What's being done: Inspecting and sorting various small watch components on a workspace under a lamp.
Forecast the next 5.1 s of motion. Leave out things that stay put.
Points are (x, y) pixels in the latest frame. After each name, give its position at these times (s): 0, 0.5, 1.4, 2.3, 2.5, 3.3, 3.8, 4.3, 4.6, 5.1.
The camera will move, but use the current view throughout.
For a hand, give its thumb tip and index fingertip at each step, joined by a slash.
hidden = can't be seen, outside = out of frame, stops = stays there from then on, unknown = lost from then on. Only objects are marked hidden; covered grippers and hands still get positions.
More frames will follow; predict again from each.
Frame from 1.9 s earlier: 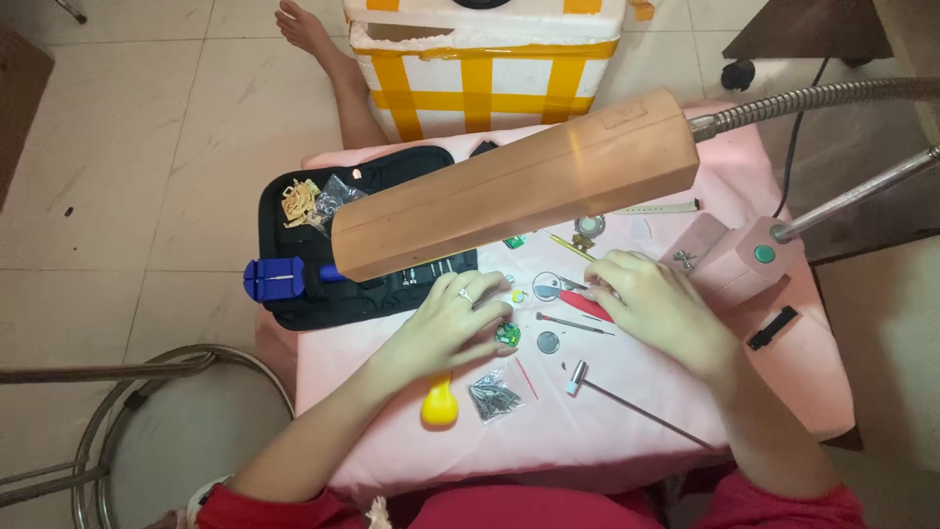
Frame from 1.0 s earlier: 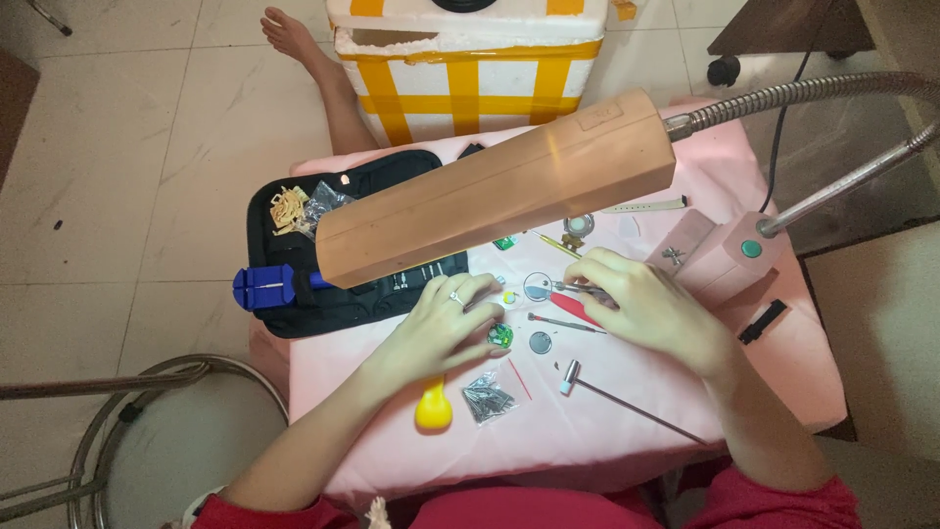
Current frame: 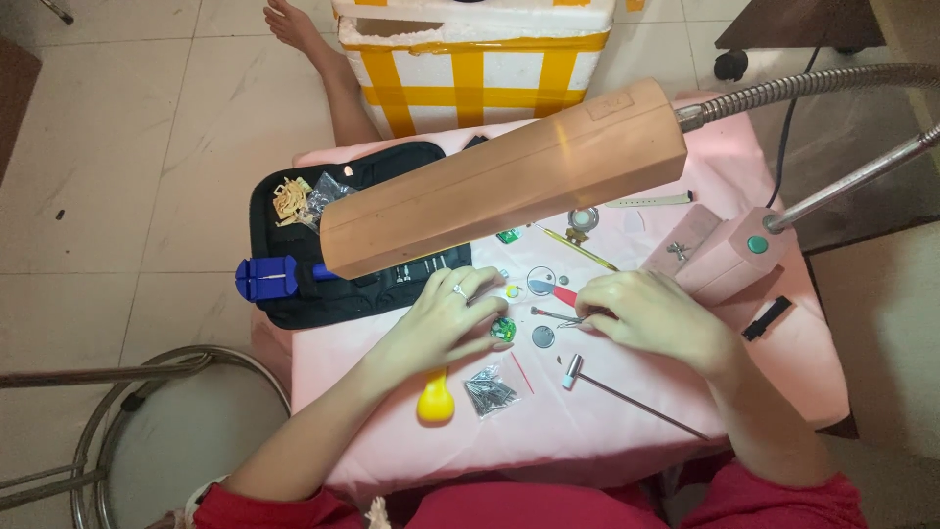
metal tweezers: (583, 320) (583, 320) (584, 321) (546, 317) (546, 320) (554, 311) (549, 294) (531, 303) (531, 300) (535, 286)
round grey metal disc: (543, 336) (543, 336) (543, 336) (543, 336) (543, 336) (531, 323) (528, 301) stops
right hand: (592, 322)/(588, 320) (589, 322)/(586, 318) (589, 322)/(591, 322) (549, 322)/(548, 316) (549, 320)/(549, 316) (550, 317)/(552, 312) (552, 297)/(555, 291) (533, 307)/(535, 300) (535, 303)/(538, 300) (540, 290)/(545, 292)

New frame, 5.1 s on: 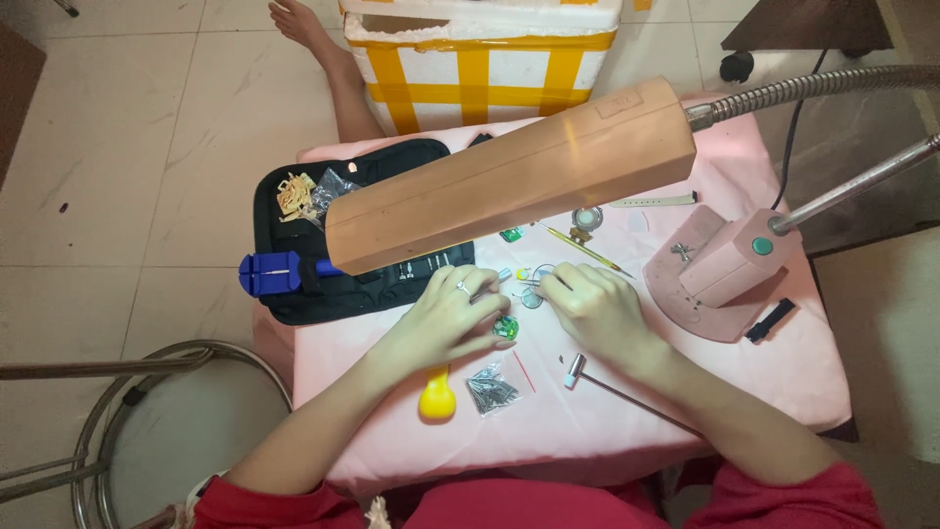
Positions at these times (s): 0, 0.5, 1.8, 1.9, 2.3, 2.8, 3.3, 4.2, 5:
metal tweezers: (539, 284) (538, 282) (563, 329) stops
thin precision screwdriver: hidden hidden (563, 299) (565, 299) (567, 290) (559, 294) (562, 293) (540, 305) (536, 302)
right hand: (544, 287)/(549, 289) (549, 290)/(550, 288) (570, 311)/(575, 301) (569, 310)/(573, 300) (581, 308)/(562, 283) (560, 298)/(543, 293) (563, 303)/(562, 298) (540, 314)/(530, 305) (532, 311)/(528, 307)

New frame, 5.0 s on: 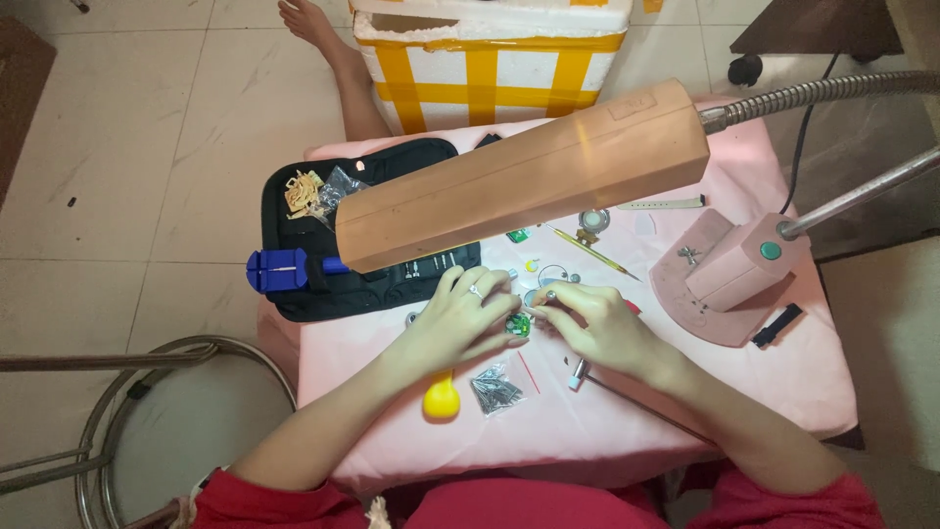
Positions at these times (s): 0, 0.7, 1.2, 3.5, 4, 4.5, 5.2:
thin precision screwdriver: (543, 303) (542, 313) (549, 320) (240, 414) (231, 495) (396, 396) (554, 300)
left hand: (519, 339)/(517, 306) (521, 341)/(517, 305) (520, 343)/(515, 309) (26, 257)/(24, 235) unknown
right hand: (539, 312)/(535, 308) (549, 319)/(538, 320) (555, 321)/(534, 326) (261, 443)/(257, 468) (271, 519)/(254, 516) (490, 341)/(490, 335) (541, 308)/(538, 307)

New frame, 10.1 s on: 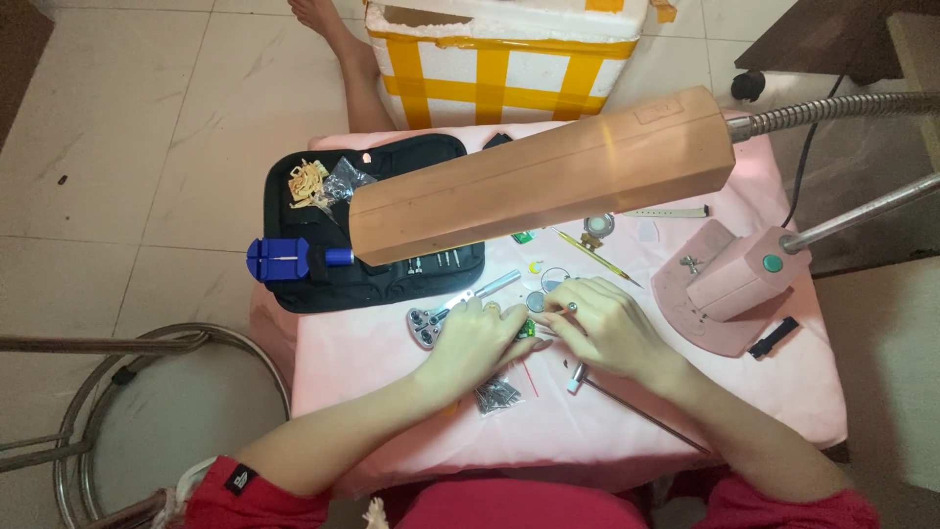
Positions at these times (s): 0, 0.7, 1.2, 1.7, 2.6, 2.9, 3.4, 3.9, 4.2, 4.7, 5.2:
thin precision screwdriver: (560, 312) (560, 316) (557, 310) (557, 319) (560, 324) (564, 328) (564, 315) (568, 332) (572, 329) (582, 317) (563, 313)
right hand: (546, 314)/(548, 309) (547, 325)/(543, 321) (544, 315)/(547, 312) (547, 325)/(542, 321) (550, 323)/(552, 324) (555, 333)/(549, 329) (548, 320)/(553, 317) (559, 335)/(559, 331) (556, 334)/(557, 320) (592, 324)/(595, 316) (585, 330)/(587, 316)

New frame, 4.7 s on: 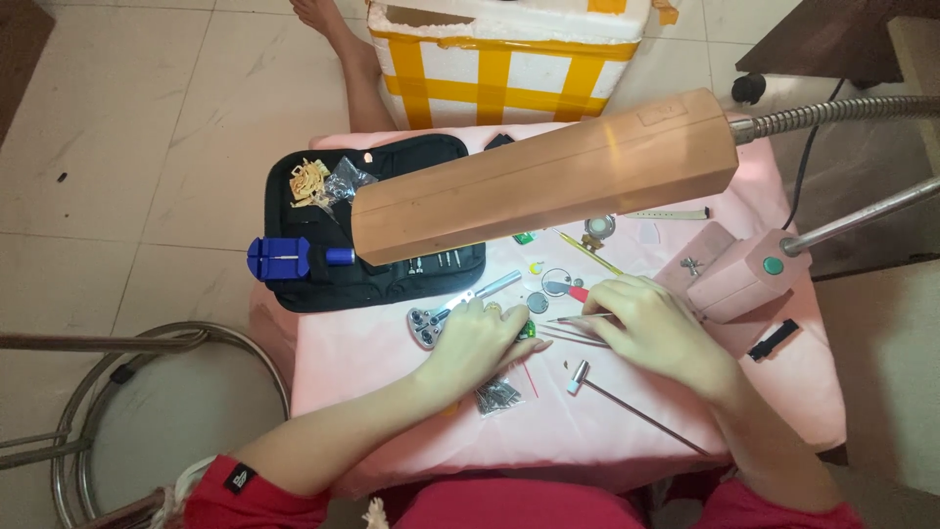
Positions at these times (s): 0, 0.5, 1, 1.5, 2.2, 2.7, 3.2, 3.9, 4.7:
metal tweezers: (579, 336) (580, 338) (579, 325) (581, 313) (562, 328) (562, 330) (568, 338) (565, 332) (586, 337)
left hand: (545, 341)/(513, 319) (539, 340)/(510, 315) (536, 341)/(510, 313) (541, 346)/(517, 313) (543, 348)/(518, 322) (541, 347)/(520, 322) (532, 358)/(523, 327) stops
right hand: (593, 324)/(596, 317) (586, 331)/(588, 317) (587, 323)/(577, 309) (584, 322)/(564, 297) (574, 329)/(579, 323) (573, 328)/(578, 322) (577, 332)/(578, 328) (577, 328)/(581, 326) (585, 325)/(580, 311)

